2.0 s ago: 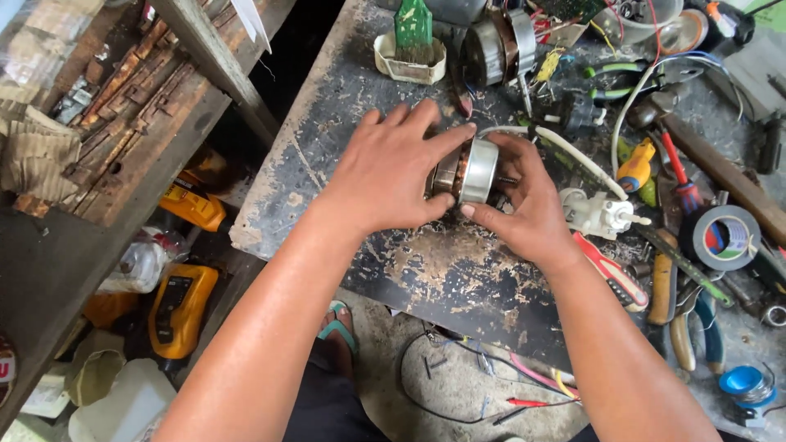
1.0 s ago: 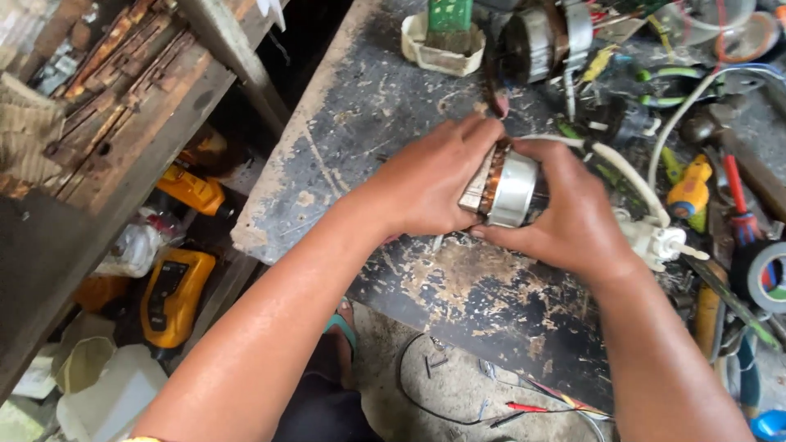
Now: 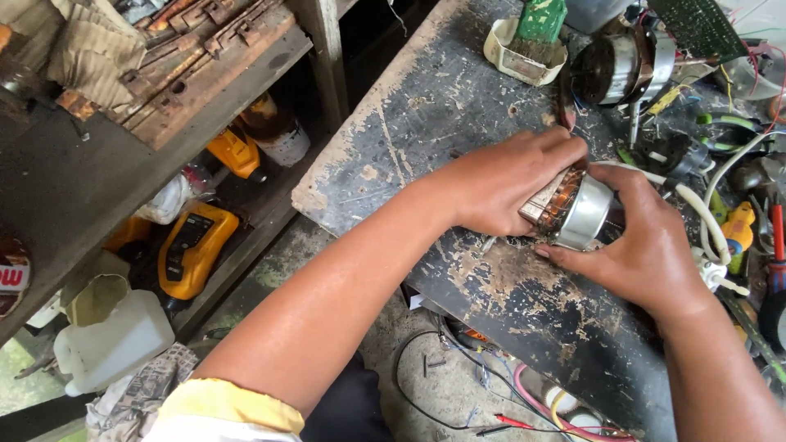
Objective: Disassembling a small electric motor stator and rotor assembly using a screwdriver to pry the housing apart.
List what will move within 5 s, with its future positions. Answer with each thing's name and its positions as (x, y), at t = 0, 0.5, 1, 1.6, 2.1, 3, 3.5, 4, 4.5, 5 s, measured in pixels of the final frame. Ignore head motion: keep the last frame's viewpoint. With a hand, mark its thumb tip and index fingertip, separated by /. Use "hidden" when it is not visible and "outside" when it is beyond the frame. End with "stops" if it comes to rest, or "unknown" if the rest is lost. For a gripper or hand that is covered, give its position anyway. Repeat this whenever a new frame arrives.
silver electric motor with copper windings and white cable: (566, 205) (568, 203) (574, 206) (569, 207) (572, 207) (571, 212) (572, 213) (575, 212) (582, 232) (591, 248)
left hand: (533, 244)/(585, 156) (537, 242)/(584, 159) (533, 241)/(585, 162) (532, 241)/(577, 161) (528, 239)/(576, 167) (527, 243)/(583, 171) (530, 245)/(581, 171) (536, 248)/(581, 177) (532, 246)/(604, 200) (556, 241)/(605, 215)
right hand: (549, 255)/(595, 169) (550, 247)/(605, 170) (557, 255)/(603, 171) (562, 252)/(604, 173) (557, 257)/(605, 175) (562, 266)/(601, 175) (561, 266)/(605, 180) (550, 252)/(624, 189) (550, 258)/(587, 187) (547, 266)/(611, 205)

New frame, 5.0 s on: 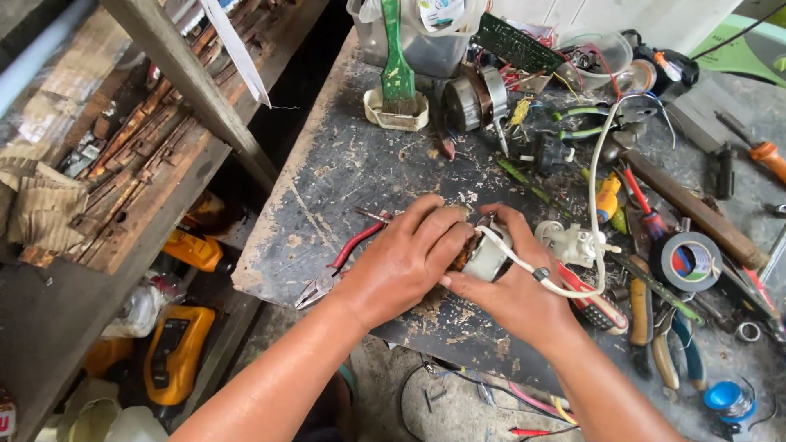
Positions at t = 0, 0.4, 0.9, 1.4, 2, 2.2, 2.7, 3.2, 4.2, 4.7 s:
silver electric motor with copper windings and white cable: (473, 252) (470, 250) (469, 266) (465, 252) (466, 244) (461, 244) (463, 223) (459, 222) (463, 212) (466, 215)
left hand: (448, 253)/(468, 224) (443, 253)/(466, 226) (452, 258)/(472, 238) (422, 271)/(461, 230) (428, 269)/(466, 218) (426, 268)/(462, 216) (437, 254)/(468, 198) (440, 248)/(468, 189) (450, 249)/(461, 184) (442, 248)/(466, 181)
right hand: (438, 277)/(484, 211) (444, 275)/(481, 217) (444, 310)/(472, 230) (448, 298)/(466, 216) (455, 281)/(475, 215) (454, 284)/(471, 216) (449, 248)/(472, 199) (452, 255)/(480, 182) (462, 238)/(489, 180) (458, 243)/(480, 186)

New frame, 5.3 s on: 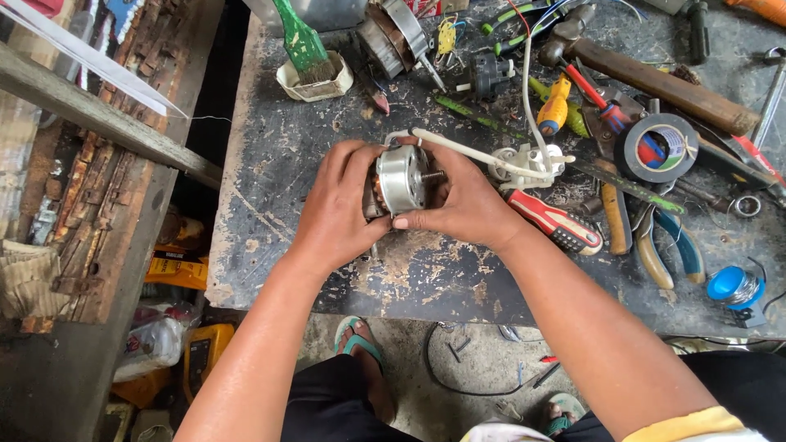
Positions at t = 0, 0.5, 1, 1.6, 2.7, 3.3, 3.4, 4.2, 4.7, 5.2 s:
left hand: (386, 215)/(381, 150) (379, 220)/(371, 157) (378, 219)/(373, 139) (381, 221)/(373, 146) (384, 216)/(380, 134) (385, 219)/(378, 137) (384, 220)/(378, 141) (376, 223)/(363, 148) stops
right hand: (391, 224)/(400, 137) (379, 221)/(393, 137) (377, 223)/(393, 146) (384, 213)/(405, 153) (399, 207)/(416, 136) (396, 207)/(412, 140) (401, 216)/(412, 140) (405, 220)/(418, 152) (388, 223)/(402, 154) (389, 211)/(401, 144)

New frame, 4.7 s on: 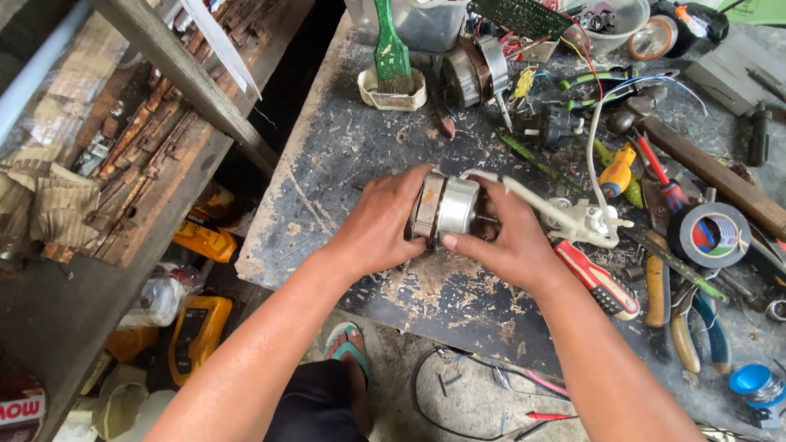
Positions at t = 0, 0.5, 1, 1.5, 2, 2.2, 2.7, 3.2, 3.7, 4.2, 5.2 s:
silver electric motor with copper windings and white cable: (442, 206) (441, 202) (443, 202) (444, 210) (463, 206) (463, 204) (446, 187) (446, 191) stops
left hand: (424, 241)/(436, 166) (431, 240)/(433, 170) (431, 241)/(432, 172) (429, 206)/(388, 191) (445, 186)/(417, 180) (443, 183)/(415, 171) (432, 163)/(435, 150) (426, 163)/(437, 139) (462, 172)/(450, 146) (465, 167)/(447, 144) (464, 176)/(446, 157)
right hand: (439, 241)/(464, 180) (445, 231)/(467, 170) (445, 227)/(468, 170) (454, 232)/(481, 179) (466, 233)/(497, 189) (469, 230)/(500, 186) (431, 230)/(484, 168) (418, 236)/(479, 176) (414, 226)/(483, 180) (422, 223)/(483, 184) (420, 236)/(482, 191)

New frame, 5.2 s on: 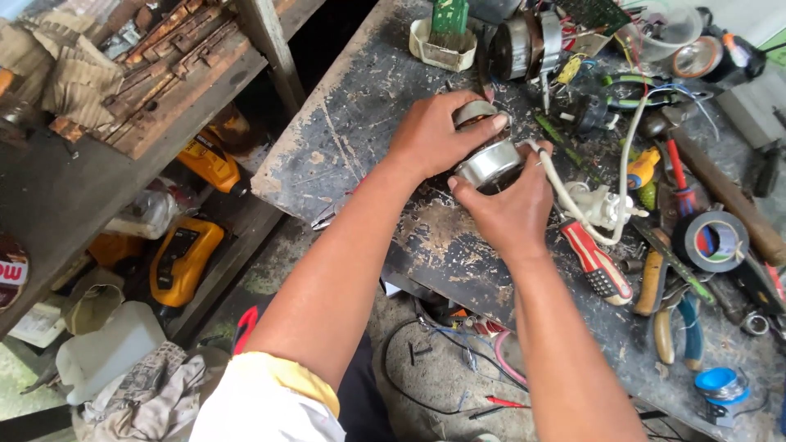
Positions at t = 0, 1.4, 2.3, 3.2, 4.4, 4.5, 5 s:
silver electric motor with copper windings and white cable: (484, 145) (479, 148) (488, 149) (477, 156) (470, 158) (471, 154) (479, 165)
left hand: (507, 125)/(488, 110) (501, 123)/(476, 130) (502, 132)/(494, 94) (484, 160)/(484, 100) (485, 166)/(482, 107) (486, 166)/(481, 107) (488, 196)/(497, 100)
right hand: (445, 183)/(512, 154) (446, 183)/(522, 159) (436, 189)/(507, 156) (453, 201)/(513, 146) (445, 200)/(494, 155) (442, 193)/(486, 150) (455, 209)/(516, 159)

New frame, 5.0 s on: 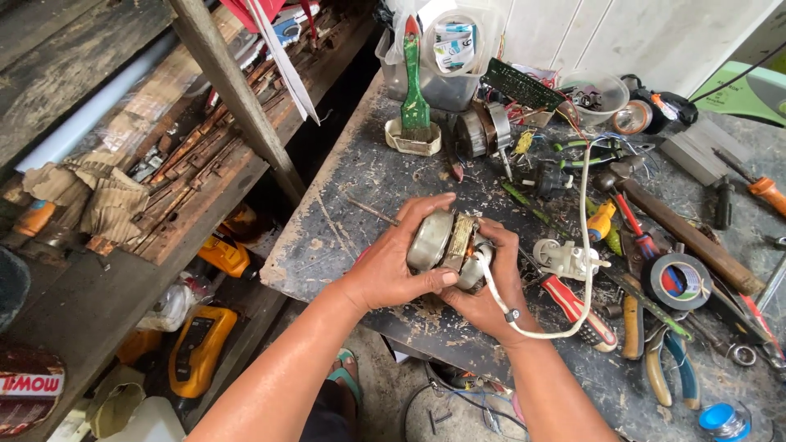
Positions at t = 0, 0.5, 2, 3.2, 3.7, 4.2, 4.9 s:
silver electric motor with copper windings and white cable: (451, 247) (444, 243) (453, 240) (458, 234) (469, 236) (474, 222) (463, 207)
left hand: (458, 277)/(453, 197) (428, 237)/(441, 195) (439, 225)/(433, 177) (435, 217)/(437, 176) (451, 228)/(456, 183) (428, 200)/(454, 176) (412, 198)/(442, 184)
right hand: (438, 284)/(484, 235) (435, 283)/(476, 221) (439, 270)/(467, 211) (448, 264)/(479, 210) (459, 271)/(478, 200) (454, 252)/(495, 165) (449, 240)/(495, 174)

